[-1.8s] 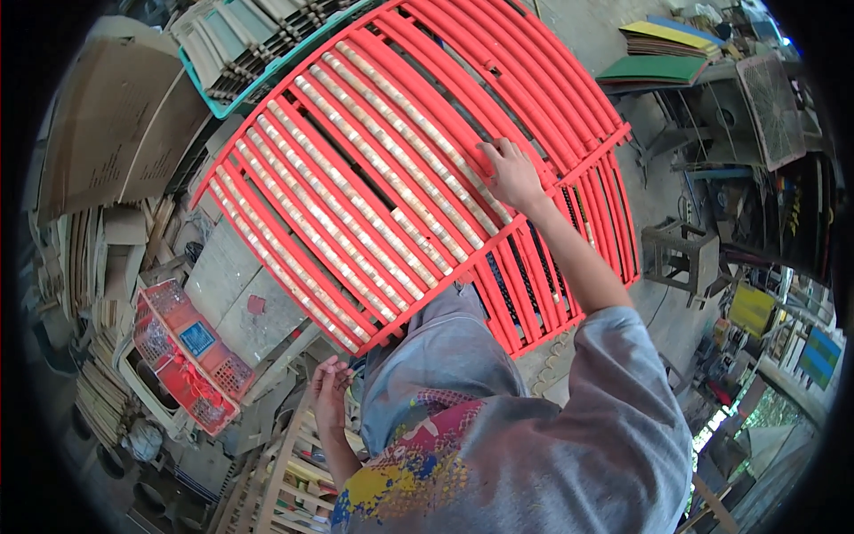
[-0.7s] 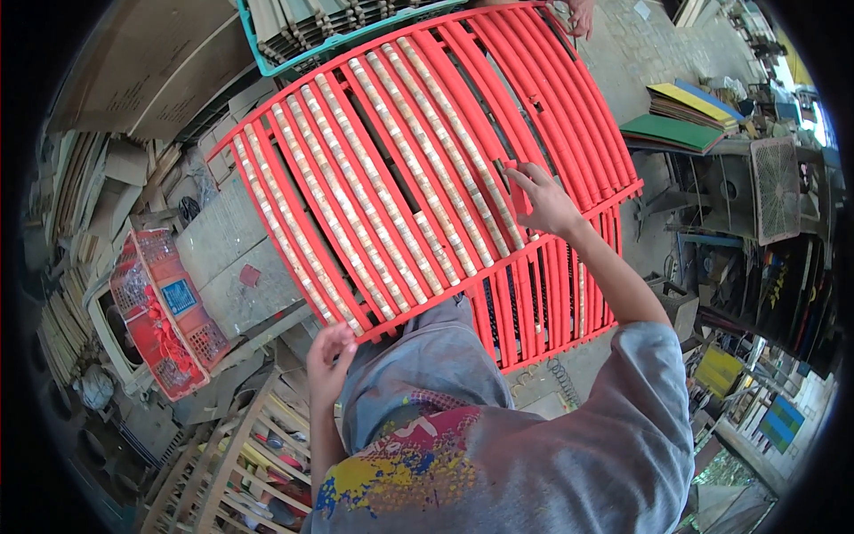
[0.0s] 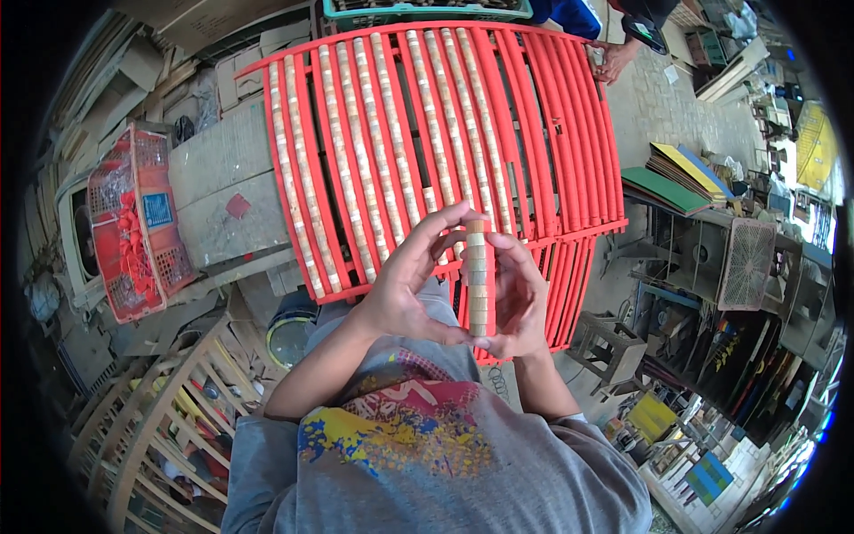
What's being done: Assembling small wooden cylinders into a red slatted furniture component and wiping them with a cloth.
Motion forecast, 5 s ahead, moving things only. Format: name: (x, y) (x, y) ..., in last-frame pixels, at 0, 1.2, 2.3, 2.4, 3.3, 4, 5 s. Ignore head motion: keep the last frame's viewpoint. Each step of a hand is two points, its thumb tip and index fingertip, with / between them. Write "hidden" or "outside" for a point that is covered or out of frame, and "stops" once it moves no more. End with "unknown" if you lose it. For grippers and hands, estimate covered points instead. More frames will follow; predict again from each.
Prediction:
short stack of red-and-tan wooden cylinders: (479, 280) (207, 317) (261, 385) (270, 395) (313, 380) (273, 372) (262, 393)
small reddish-and-white wiping cloth: (237, 207) (258, 198) (340, 396) (371, 279) (414, 342) (391, 325) (363, 301)
left hand: (469, 349)/(467, 205) (199, 351)/(194, 281) unknown
right hand: (467, 348)/(485, 234) (247, 207)/(244, 198) (312, 407)/(289, 416) (338, 309)/(309, 308) (344, 427)/(327, 304) (327, 425)/(366, 317) (330, 371)/(287, 368)

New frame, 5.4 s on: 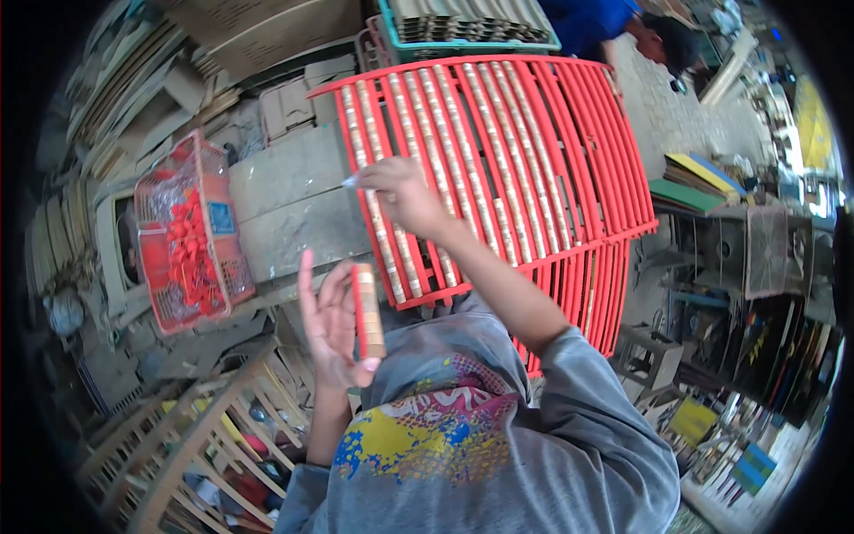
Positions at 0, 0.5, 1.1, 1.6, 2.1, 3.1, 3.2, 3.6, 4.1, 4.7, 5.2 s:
short stack of red-and-tan wooden cylinders: (367, 312) (447, 277) (569, 262) (574, 217) (570, 228) (567, 226) (566, 225) (568, 226) (563, 228) stops
small reddish-and-white wiping cloth: (352, 182) (312, 170) stops
left hand: (379, 362)/(306, 252) (457, 316)/(386, 222) (571, 292)/(540, 215) (519, 276)/(487, 215) (494, 272)/(469, 226) (498, 273)/(482, 230) (506, 269)/(496, 228) (555, 212)/(561, 193) (553, 214)/(566, 192) (551, 211)/(563, 195) (553, 214)/(559, 204)
right hand: (380, 192)/(361, 186) (467, 314)/(444, 231) (573, 293)/(582, 226) (577, 239)/(571, 184) (575, 250)/(559, 202) (571, 245)/(559, 200) (571, 246)/(558, 200) (577, 247)/(589, 235) (561, 251)/(573, 244) stops

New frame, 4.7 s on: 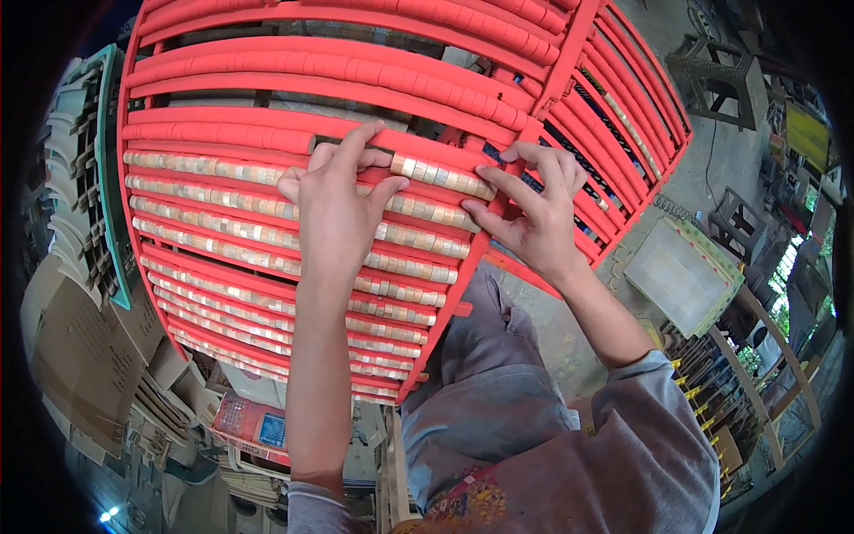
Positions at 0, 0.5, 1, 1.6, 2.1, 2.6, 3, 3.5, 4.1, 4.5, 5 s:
short stack of red-and-tan wooden cylinders: (267, 136) (267, 136) (267, 136) (267, 136) (267, 136) (267, 136) (267, 136) (267, 136) (274, 125) (277, 139) (286, 135)
left hand: (393, 180)/(376, 126) (401, 179)/(390, 148) (404, 181)/(391, 149) (403, 179)/(389, 134) (450, 373)/(432, 336) outside outside outside outside outside outside
right hand: (478, 207)/(488, 176) (472, 204)/(482, 177) (457, 200)/(469, 169) (455, 198)/(465, 168) (527, 205)/(543, 176) (472, 397)/(470, 382) (398, 454)/(394, 441) (397, 329)/(401, 308) (361, 110)/(258, 93) (355, 119)/(262, 112) (362, 113)/(270, 104)

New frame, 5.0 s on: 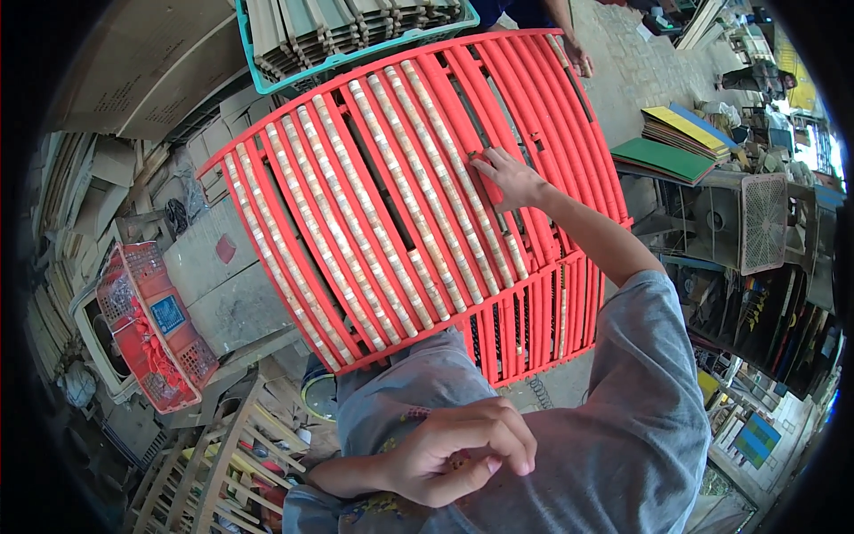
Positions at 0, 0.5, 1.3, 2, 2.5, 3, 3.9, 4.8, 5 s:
short stack of red-and-tan wooden cylinders: (490, 184) (487, 292) (491, 367) (475, 356) (470, 349) (471, 344) (414, 405) (321, 388) (284, 398)
left hand: (497, 463)/(517, 470) (482, 337)/(454, 227) (440, 350)/(450, 318) (431, 339)/(436, 311) (434, 336)/(435, 306) (439, 346)/(438, 317) (398, 346)/(429, 340) (369, 431)/(323, 331) (334, 431)/(295, 344)
right hand: (499, 206)/(476, 158) (493, 343)/(496, 231) (549, 380)/(447, 309) (510, 369)/(521, 335) (501, 366)/(508, 342) (430, 360)/(507, 332) (421, 452)/(421, 337) (363, 423)/(339, 322) (337, 432)/(300, 340)

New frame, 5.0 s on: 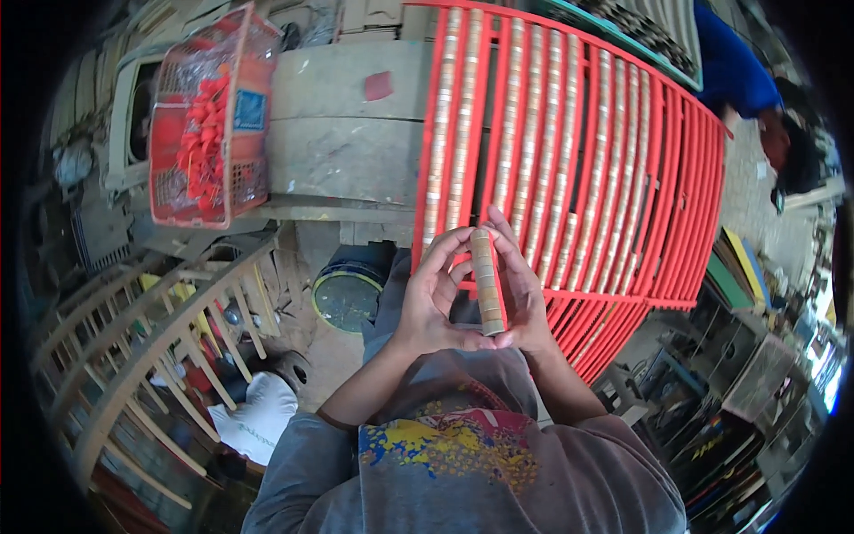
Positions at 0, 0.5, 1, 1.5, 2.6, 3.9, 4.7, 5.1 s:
short stack of red-and-tan wooden cylinders: (488, 283) (360, 278) (420, 294) (603, 350) (633, 363) (638, 371) (635, 374) (645, 374)
small reddish-and-white wiping cloth: (378, 85) (394, 70) (484, 268) (608, 386) (604, 406) (634, 382) (619, 380) (654, 385)
left hand: (487, 349)/(465, 226) (343, 329)/(367, 226) (397, 355)/(437, 231) (605, 403)/(601, 289) (647, 419)/(621, 302) (602, 427)/(667, 255) (600, 451)/(612, 238) (598, 425)/(688, 263)
right hand: (490, 352)/(492, 226) (377, 78)/(385, 61) (478, 283)/(476, 236) (615, 421)/(617, 401) (619, 390)/(625, 394) (589, 429)/(686, 317) (614, 438)/(662, 313) (661, 422)/(668, 411)

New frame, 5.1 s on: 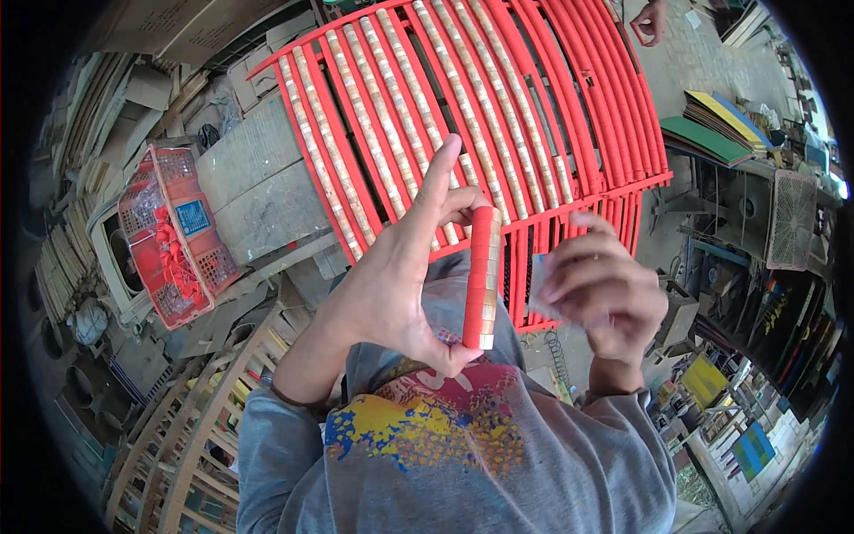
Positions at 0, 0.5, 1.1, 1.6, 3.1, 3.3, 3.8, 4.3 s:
short stack of red-and-tan wooden cylinders: (482, 278) (487, 302) (441, 328) (393, 339) (549, 237) (564, 189) (545, 133) (550, 139)
small reddish-and-white wiping cloth: (544, 286) (492, 360) (476, 359) (454, 341) (284, 187) stops
left hand: (481, 353)/(446, 136) (457, 382)/(473, 166) (441, 443)/(409, 194) (406, 401)/(343, 221) (533, 289)/(518, 162) (542, 250)/(522, 153) (495, 214)/(489, 173) (534, 137)/(537, 119)
right hand: (559, 330)/(563, 312) (514, 385)/(494, 376) (486, 368)/(461, 363) (450, 340)/(416, 332) (547, 283)/(568, 189) (562, 226)/(579, 149) (554, 151)/(530, 97) (556, 155)/(534, 100)

